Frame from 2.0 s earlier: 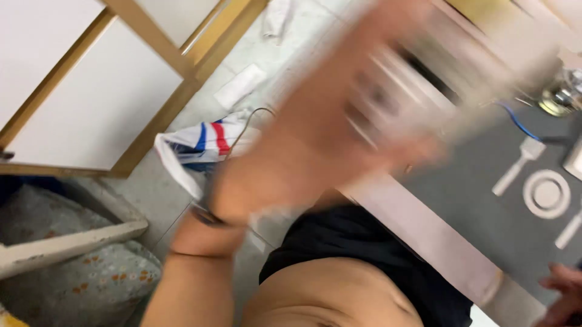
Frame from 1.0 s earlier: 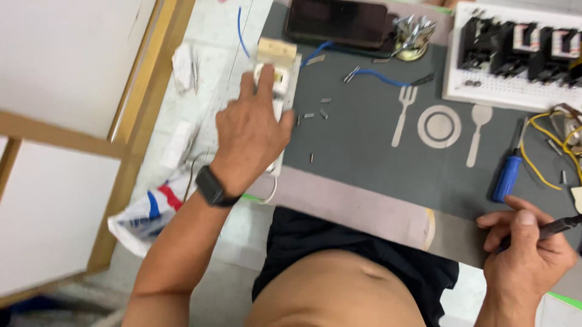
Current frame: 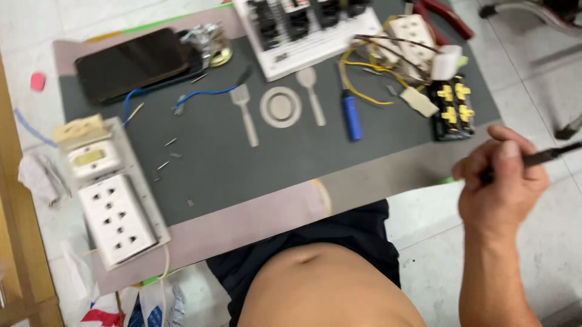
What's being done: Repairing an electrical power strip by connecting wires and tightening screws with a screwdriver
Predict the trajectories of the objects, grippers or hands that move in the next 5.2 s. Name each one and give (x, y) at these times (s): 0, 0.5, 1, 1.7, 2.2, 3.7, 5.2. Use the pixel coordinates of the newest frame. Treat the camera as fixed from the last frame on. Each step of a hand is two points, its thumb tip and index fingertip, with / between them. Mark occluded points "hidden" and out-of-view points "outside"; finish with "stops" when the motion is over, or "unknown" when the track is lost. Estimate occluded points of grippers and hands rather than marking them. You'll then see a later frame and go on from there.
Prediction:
white perforated mounting board: hidden (322, 163) (312, 156) (312, 154) (312, 154) (312, 174) (310, 168)
black precision screwdriver with blue cap: (537, 159) (398, 222) (382, 186) (350, 141) (340, 154) stops
white plug adapter with green label: (446, 64) (446, 64) (446, 64) (446, 64) (446, 64) (446, 64) (510, 61)
right hand: (501, 147)/(487, 135) (385, 214)/(369, 196) (386, 201)/(384, 169) (364, 161)/(357, 156) (385, 172)/(385, 161) (456, 139)/(495, 89) (489, 83)/(519, 27)

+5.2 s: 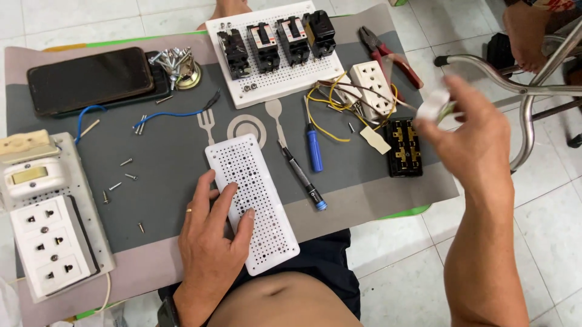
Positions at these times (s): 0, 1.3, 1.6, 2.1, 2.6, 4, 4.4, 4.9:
white fuse holder with yellow wires: (344, 89) outside (332, 82) (248, 144) (222, 120) (222, 93) (212, 94) (216, 89)
white plug adapter with green label: (435, 107) (400, 136) stops
left hand: (247, 209)/(235, 190) (233, 212)/(216, 184) (314, 155)/(301, 117) (230, 180)/(227, 132) (200, 149)/(189, 112) (214, 110)/(210, 87) (205, 112)/(196, 86) (210, 108)/(202, 84)
right hand: (419, 125)/(441, 79) outside/(415, 0) (336, 71)/(357, 94) (260, 166)/(254, 107) (263, 143)/(260, 126) (251, 124)/(245, 123) (249, 131)/(246, 126) (246, 137)/(243, 136)

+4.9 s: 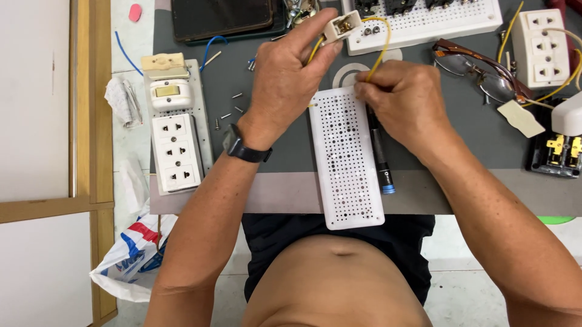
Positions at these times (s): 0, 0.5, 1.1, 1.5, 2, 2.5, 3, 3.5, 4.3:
white perforated mounting board: (346, 158) (346, 158) (349, 166) (345, 176) (345, 246) (360, 279) (370, 279) (356, 272) (373, 285)
white fuse holder with yellow wires: (343, 25) (343, 21) (349, 56) (339, 59) (304, 152) (356, 213) (367, 243) (339, 232) (431, 234)
left hand: (336, 45)/(333, 15) (340, 35)/(338, 12) (344, 78)/(335, 48) (324, 73)/(326, 53) (280, 172)/(287, 138) (333, 231)/(340, 196) (353, 257)/(358, 223) (331, 254)/(331, 237) (337, 240)/(352, 231)
right hand: (360, 86)/(357, 84) (354, 154)/(365, 136) (374, 212)/(360, 233) (359, 242)/(352, 252) (386, 317)/(376, 296) (389, 241)/(393, 222) (398, 226)/(390, 212) (373, 233)/(370, 235) (423, 255)/(434, 207)

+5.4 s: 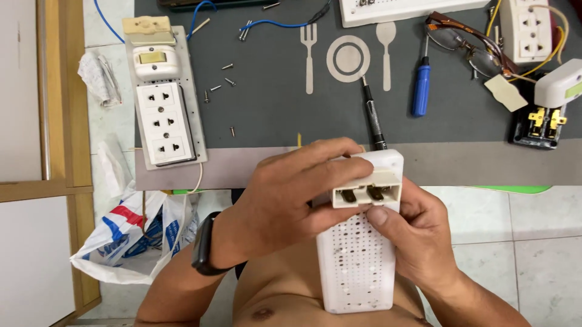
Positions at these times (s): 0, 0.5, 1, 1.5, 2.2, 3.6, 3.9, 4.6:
white perforated mounting board: (359, 234) (358, 206) (373, 188) (386, 191) (333, 172) (332, 172) (328, 172) (303, 172)
black precision screwdriver with blue cap: (373, 116) (373, 116) (373, 116) (373, 116) (373, 116) hidden (346, 15) (143, 103)
white fuse holder with yellow wires: (366, 189) (373, 164) (393, 153) (405, 147) (324, 116) (330, 109) (326, 110) hidden
left hand: (361, 194)/(362, 170) (362, 171)/(357, 151) (373, 145)/(378, 135) (400, 148)/(393, 127) (320, 127)/(321, 105) (324, 120)/(320, 103) (316, 121)/(316, 108) (289, 104)/(287, 111)
right hand: (372, 211)/(360, 190) (381, 181)/(391, 119) (392, 161)/(394, 122) (408, 169)/(407, 125) (343, 156)/(356, 124) unknown

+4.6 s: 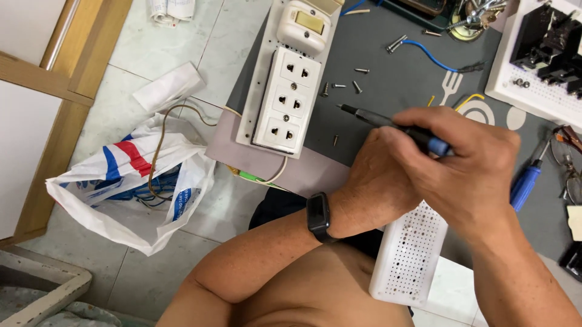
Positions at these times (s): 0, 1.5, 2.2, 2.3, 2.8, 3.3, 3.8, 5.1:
white perforated mounting board: (414, 234) (426, 235) (431, 230) stops
black precision screwdriver with blue cap: (396, 127) outside (568, 198) (562, 196) (560, 197) outside outside (550, 190)
small metal screw: (326, 89) (472, 165) (444, 176) (438, 175) (438, 174) (448, 176) (457, 177) (446, 176)
left hand: (431, 160)/(426, 165) (435, 185)/(443, 164) (439, 180)/(448, 162) (438, 178)/(447, 163) (439, 179)/(446, 164) stops
right hand: (389, 121)/(400, 122) outside outside (571, 182)/(577, 191) (557, 186)/(566, 197) (542, 202)/(556, 203) (538, 211)/(535, 213) (488, 207)/(535, 177)

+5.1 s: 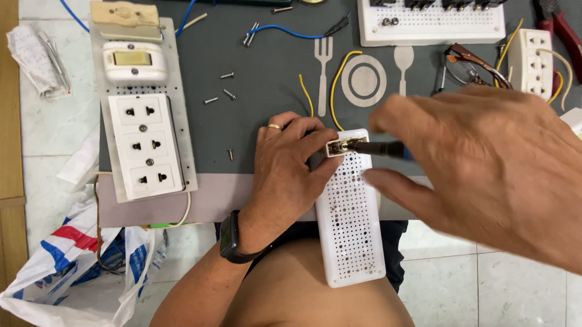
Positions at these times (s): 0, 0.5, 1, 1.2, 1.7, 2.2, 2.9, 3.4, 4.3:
white perforated mounting board: (348, 208) (347, 208) (347, 208) (345, 207) (346, 208) (345, 209) (351, 212) (357, 216) (352, 136)
black precision screwdriver with blue cap: (380, 148) (380, 146) (367, 151) (367, 150) (369, 147) (346, 146) (359, 147) hidden hidden
white fuse holder with yellow wires: (346, 146) (346, 146) (346, 147) (345, 146) (346, 146) (342, 147) (347, 148) (341, 150) (357, 62)
left hand: (339, 156)/(336, 138) (336, 156)/(335, 137) (336, 157)/(336, 137) (336, 157)/(334, 136) (337, 156)/(336, 136) (337, 157)/(334, 137) (340, 160)/(339, 137) (344, 159)/(344, 142) (332, 75)/(347, 50)
right hand: (371, 171)/(395, 126) (359, 153)/(429, 142) (370, 156)/(416, 153) (372, 180)/(399, 149) (365, 147)/(433, 151) (377, 155)/(397, 170) (421, 134)/(431, 157) (411, 134)/(408, 158) unknown

